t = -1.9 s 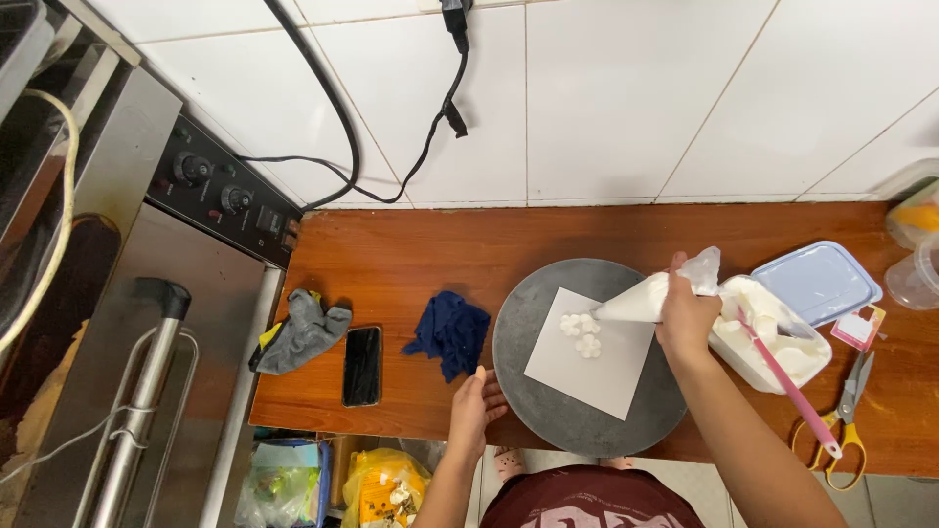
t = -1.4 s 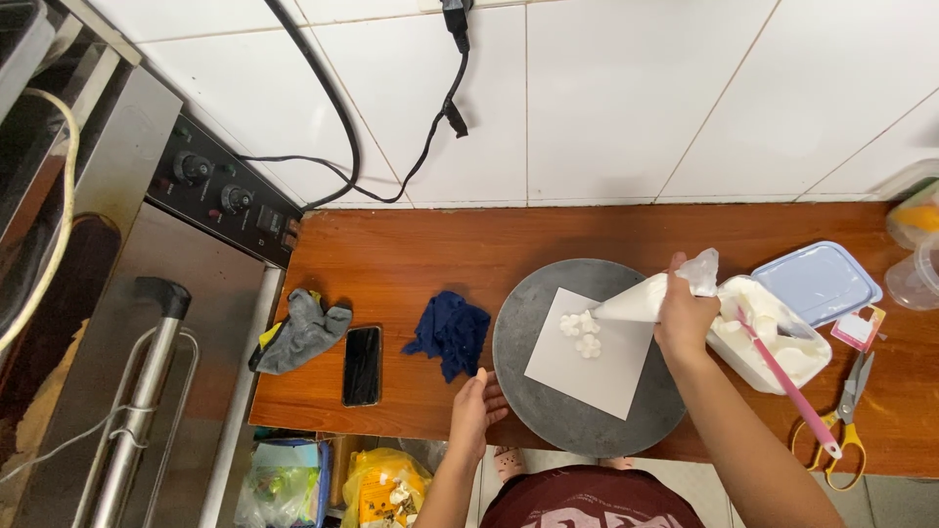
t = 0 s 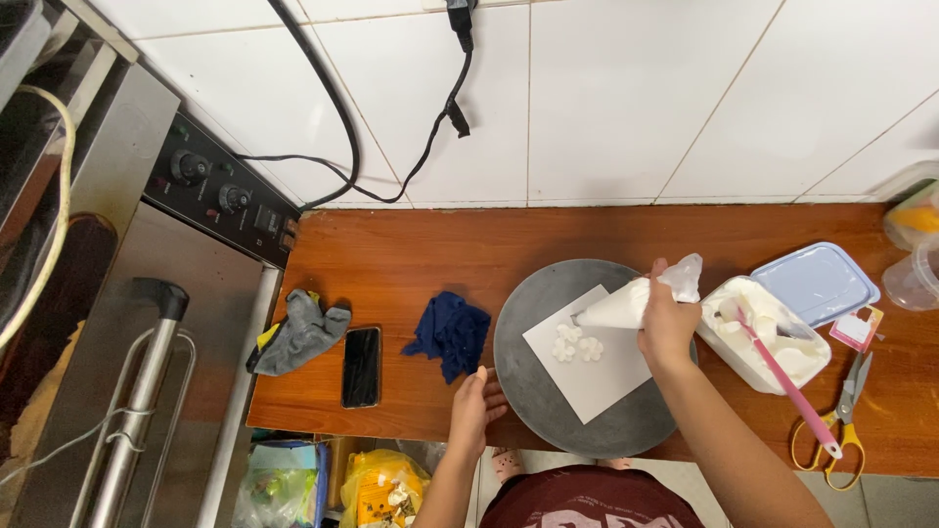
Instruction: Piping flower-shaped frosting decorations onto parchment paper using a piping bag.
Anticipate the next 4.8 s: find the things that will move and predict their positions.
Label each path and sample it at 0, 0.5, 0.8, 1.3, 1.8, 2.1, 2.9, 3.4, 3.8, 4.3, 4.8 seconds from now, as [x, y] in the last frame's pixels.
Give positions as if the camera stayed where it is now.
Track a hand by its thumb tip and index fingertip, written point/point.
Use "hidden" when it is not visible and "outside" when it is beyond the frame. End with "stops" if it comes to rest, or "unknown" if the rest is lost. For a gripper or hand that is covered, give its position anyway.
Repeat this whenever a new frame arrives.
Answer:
piping bag of white frosting: [635, 302] [622, 308] [620, 310] [623, 313] [623, 319] [632, 329] [699, 327] [696, 328] [677, 335] [654, 341] [649, 341]
left hand: [480, 370]/[498, 370] [483, 375]/[503, 377] [485, 378]/[505, 381] [488, 382]/[509, 391] [495, 389]/[517, 414] [496, 392]/[518, 418] [493, 382]/[513, 401] [480, 374]/[501, 372] stops
right hand: [662, 265]/[654, 273] [644, 271]/[643, 276] [641, 273]/[640, 278] [644, 277]/[643, 281] [645, 285]/[645, 284] [658, 295]/[657, 298] [748, 289]/[715, 300] [738, 287]/[712, 300] [695, 292]/[687, 304] [662, 304]/[651, 316] [652, 323]/[646, 312]

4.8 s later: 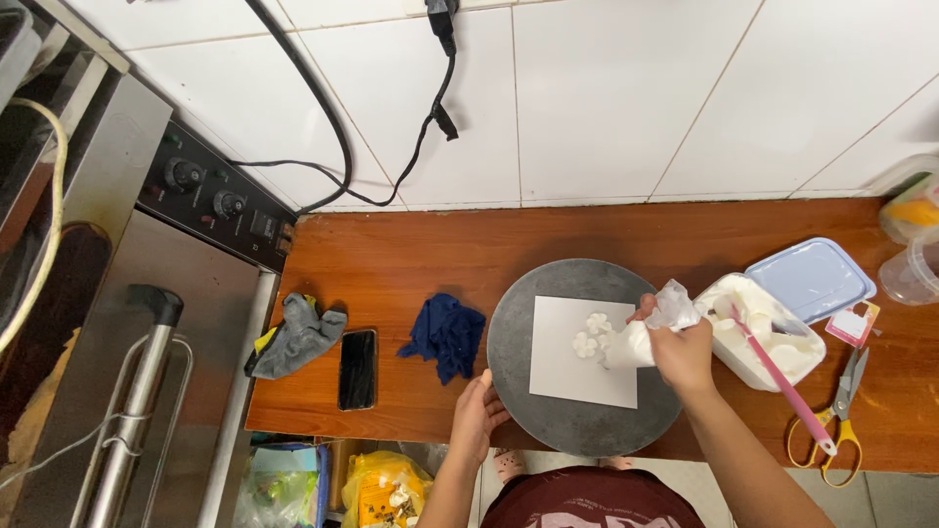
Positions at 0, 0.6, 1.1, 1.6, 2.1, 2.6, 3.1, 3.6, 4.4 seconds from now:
piping bag of white frosting: [646, 337] [650, 338] [660, 340] [671, 342] [677, 335] [675, 331] [676, 333] [680, 333] [682, 321]
right hand: [649, 320]/[642, 308] [654, 314]/[648, 308] [666, 313]/[667, 310] [687, 307]/[679, 315] [696, 297]/[691, 298] [693, 292]/[688, 296] [701, 295]/[694, 300] [711, 296]/[704, 302] [713, 287]/[710, 287]

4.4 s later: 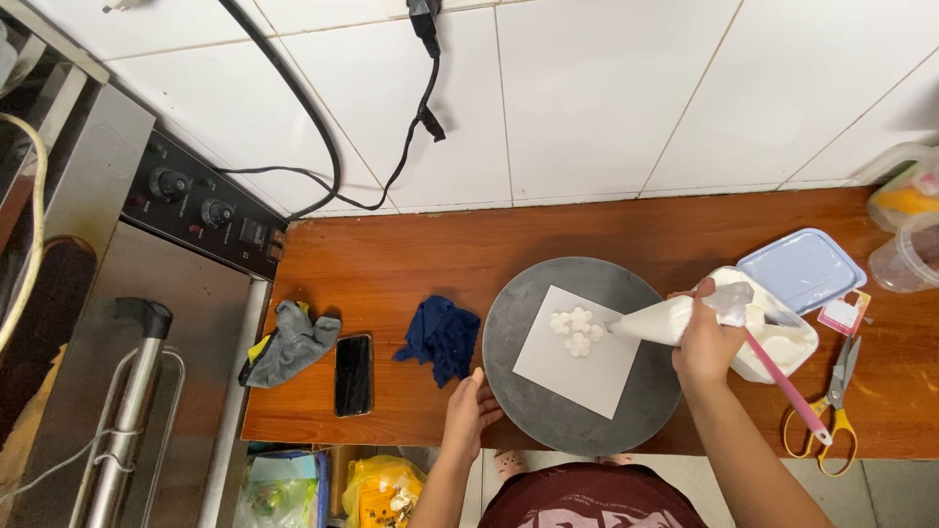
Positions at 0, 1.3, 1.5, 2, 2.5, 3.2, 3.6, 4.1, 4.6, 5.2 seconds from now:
piping bag of white frosting: [676, 318] [669, 307] [667, 307] [664, 307] [658, 300] [648, 297] [646, 296] [640, 300] [646, 298] [623, 305]
left hand: [476, 371]/[496, 377] [485, 377]/[502, 385] [487, 380]/[506, 395] [498, 392]/[518, 415] [482, 370]/[492, 370] [486, 375]/[497, 375] [489, 380]/[501, 384] [501, 393]/[517, 411] [485, 374]/[500, 380] [489, 379]/[502, 384]
right hand: [706, 283]/[703, 283] [698, 271]/[690, 280] [698, 272]/[690, 278] [700, 275]/[690, 281] [688, 266]/[678, 275] [677, 261]/[667, 270] [676, 263]/[670, 268] [671, 266]/[659, 274] [678, 265]/[667, 273] [649, 268]/[642, 276]

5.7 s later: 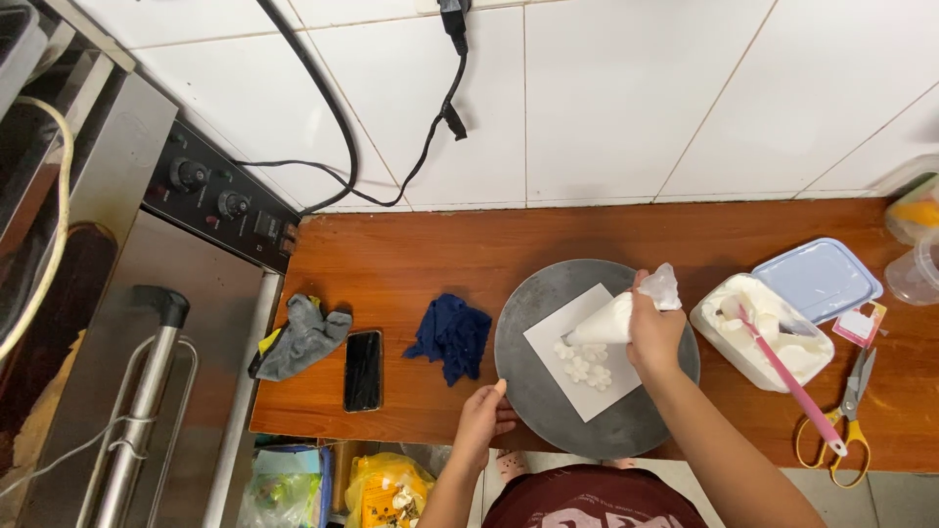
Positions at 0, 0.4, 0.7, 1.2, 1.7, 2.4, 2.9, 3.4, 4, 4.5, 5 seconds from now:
piping bag of white frosting: [621, 314] [622, 314] [624, 318] [632, 320] [681, 315] [687, 328] [667, 340] [643, 346] [632, 345] [630, 347] [639, 347]
left hand: [500, 384]/[513, 395] [500, 385]/[513, 393] [501, 386]/[513, 395] [499, 385]/[514, 396] [472, 373]/[476, 365] [481, 374]/[494, 369] [494, 379]/[508, 375] stops
right hand: [643, 278]/[637, 285] [644, 280]/[642, 284] [649, 282]/[646, 287] [665, 285]/[653, 294] [733, 276]/[700, 286] [721, 283]/[703, 296] [685, 292]/[673, 308] [656, 303]/[646, 313] [632, 315]/[632, 317] [631, 311]/[624, 319] [644, 315]/[641, 315]

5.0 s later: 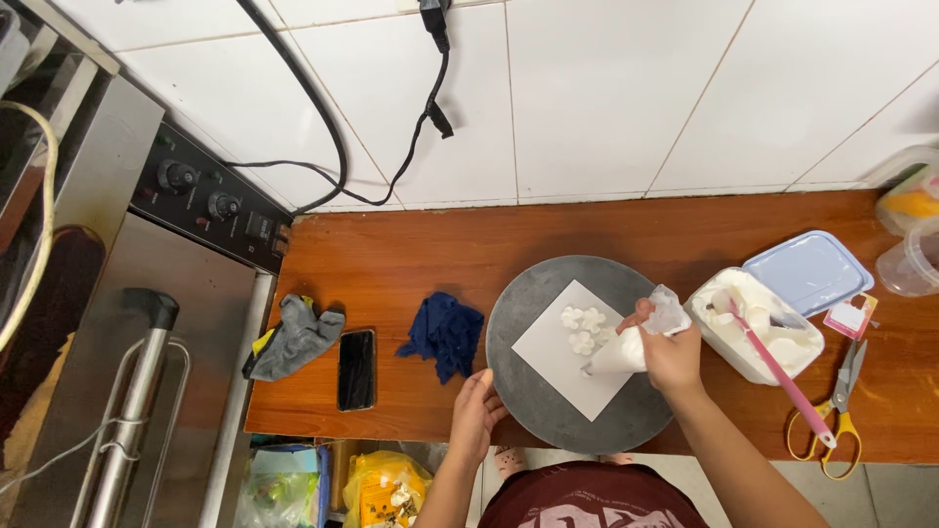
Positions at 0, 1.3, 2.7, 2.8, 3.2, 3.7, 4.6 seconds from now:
piping bag of white frosting: [634, 343] [663, 338] [669, 338] [671, 338] [676, 338] [682, 327] [681, 325]
right hand: [639, 311]/[636, 311] [680, 299]/[674, 301] [689, 294]/[680, 302] [689, 300]/[686, 299] [697, 296]/[691, 303] [709, 286]/[704, 290] [709, 284]/[703, 289]

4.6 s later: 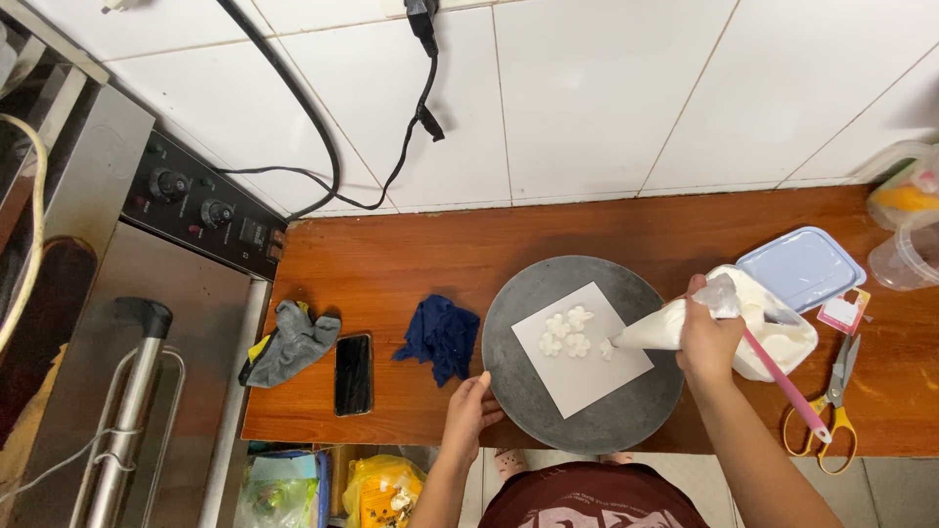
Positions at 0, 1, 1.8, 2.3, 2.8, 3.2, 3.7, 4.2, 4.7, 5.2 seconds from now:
piping bag of white frosting: [673, 323] [684, 321] [671, 305] [671, 306] [672, 306] [673, 303] [660, 291] [654, 289] stops
left hand: [485, 375]/[496, 377] [490, 384]/[507, 396] [483, 373]/[492, 371] [484, 375]/[493, 374] [488, 382]/[503, 393] [482, 375]/[493, 383] [481, 368]/[488, 364] [484, 373]/[493, 373] [492, 389]/[502, 390] [500, 400]/[517, 421]
right hand: [700, 281]/[694, 287] [718, 287]/[712, 290] [699, 269]/[692, 276] [701, 269]/[693, 276] [705, 271]/[701, 273] [711, 270]/[710, 271] [684, 261]/[684, 256] [679, 259]/[677, 256] [680, 262]/[678, 260] [683, 259]/[673, 263]

